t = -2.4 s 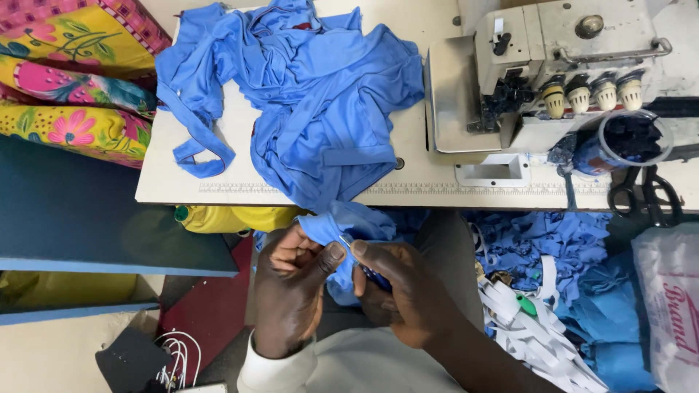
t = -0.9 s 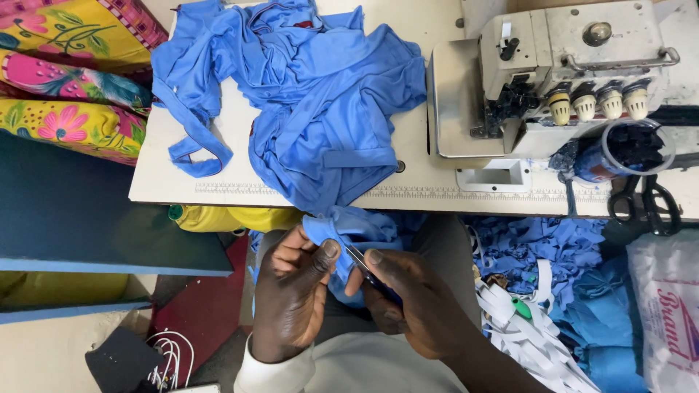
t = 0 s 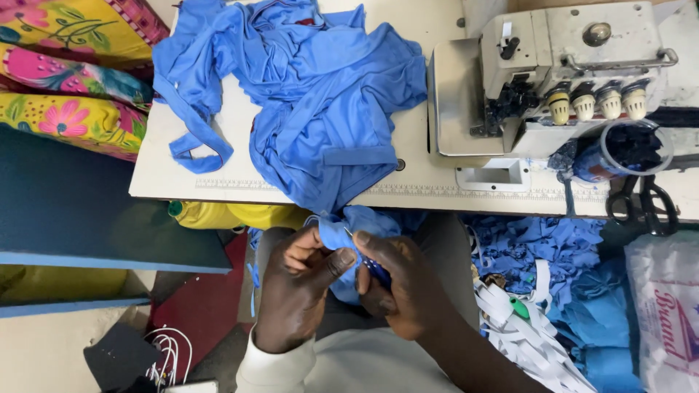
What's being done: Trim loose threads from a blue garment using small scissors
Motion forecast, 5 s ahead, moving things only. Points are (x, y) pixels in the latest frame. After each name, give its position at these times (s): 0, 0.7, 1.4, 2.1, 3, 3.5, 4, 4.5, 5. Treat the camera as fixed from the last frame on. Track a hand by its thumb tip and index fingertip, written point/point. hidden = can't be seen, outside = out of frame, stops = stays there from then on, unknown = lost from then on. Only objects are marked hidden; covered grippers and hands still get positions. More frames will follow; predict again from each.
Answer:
small blue-handled thread snips: (370, 263) (373, 269) (367, 271) (368, 270) (379, 250) (374, 270) stops
left hand: (353, 252)/(358, 244) (324, 238)/(328, 227) (327, 242)/(331, 233) (331, 242)/(336, 230) (358, 250)/(363, 253) (326, 238)/(333, 217) (324, 240)/(334, 229) (326, 241)/(337, 229) (335, 246)/(342, 238)
right hand: (360, 235)/(361, 291) (378, 245)/(349, 284) (367, 244)/(350, 291) (365, 258)/(351, 291) (372, 228)/(372, 279) (382, 250)/(348, 280) (370, 252)/(356, 289) (372, 256)/(341, 287) (370, 251)/(384, 306)

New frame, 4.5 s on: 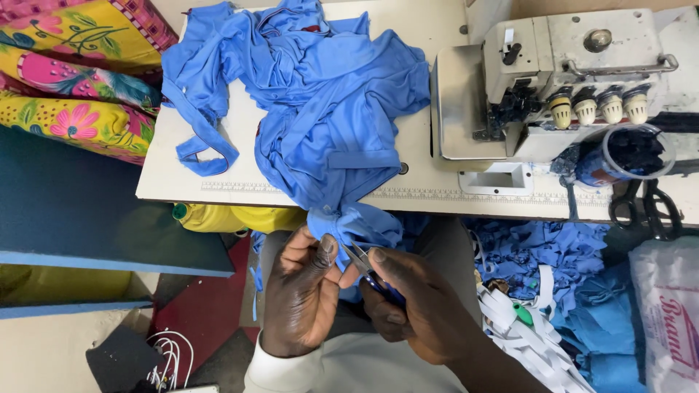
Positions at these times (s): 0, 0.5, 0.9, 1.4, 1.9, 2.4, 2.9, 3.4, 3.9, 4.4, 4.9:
small blue-handled thread snips: (372, 275) (374, 271) (374, 269) (379, 270) (384, 271) (382, 272) (382, 271) (380, 266) (378, 270) (387, 270) (379, 269)
left hand: (331, 239)/(341, 227) (339, 244)/(347, 237) (347, 248)/(351, 239) (330, 251)/(334, 270) (342, 239)/(345, 231) (346, 243)/(350, 231) (351, 243)/(355, 243) (355, 242)/(361, 242) (319, 230)/(354, 236) (346, 237)/(343, 230) (346, 237)/(346, 229)
right hand: (376, 254)/(345, 284) (374, 249)/(387, 304) (372, 241)/(361, 287) (365, 245)/(372, 283) (384, 242)/(367, 291) (384, 243)/(364, 292) (381, 243)/(366, 290) (377, 235)/(362, 281) (363, 256)/(373, 292) (384, 242)/(369, 289) (378, 245)/(366, 289)

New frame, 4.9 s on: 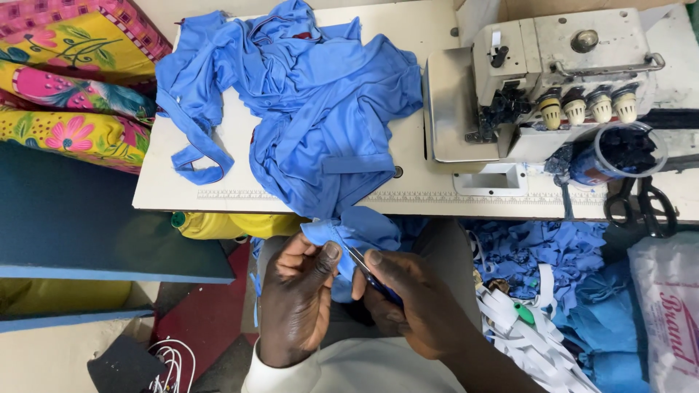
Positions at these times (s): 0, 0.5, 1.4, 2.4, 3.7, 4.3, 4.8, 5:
small blue-handled thread snips: (371, 277) (372, 277) (374, 277) (370, 277) (377, 278) (388, 255) (374, 277) (376, 277)
left hand: (337, 246)/(338, 237) (340, 248)/(340, 232) (335, 245)/(344, 235) (334, 241)/(339, 241) (340, 242)/(348, 241) (370, 257)/(366, 270) (326, 234)/(341, 231) (323, 238)/(330, 236)
right hand: (370, 253)/(359, 297) (372, 251)/(362, 303) (366, 253)/(365, 299) (361, 266)/(355, 294) (374, 255)/(360, 300) (384, 231)/(374, 285) (371, 259)/(363, 295) (386, 252)/(352, 291)

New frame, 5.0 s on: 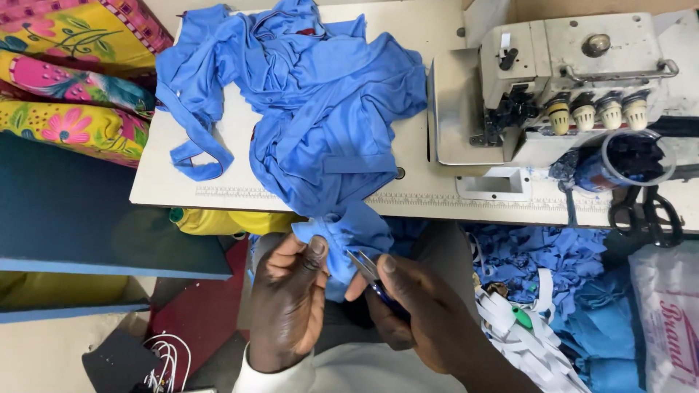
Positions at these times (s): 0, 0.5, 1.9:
small blue-handled thread snips: (376, 283) (363, 279) (366, 269)
left hand: (322, 241)/(329, 239) (318, 242)/(329, 238) (329, 241)/(348, 231)
right hand: (387, 258)/(351, 297) (371, 253)/(335, 289) (359, 246)/(358, 294)

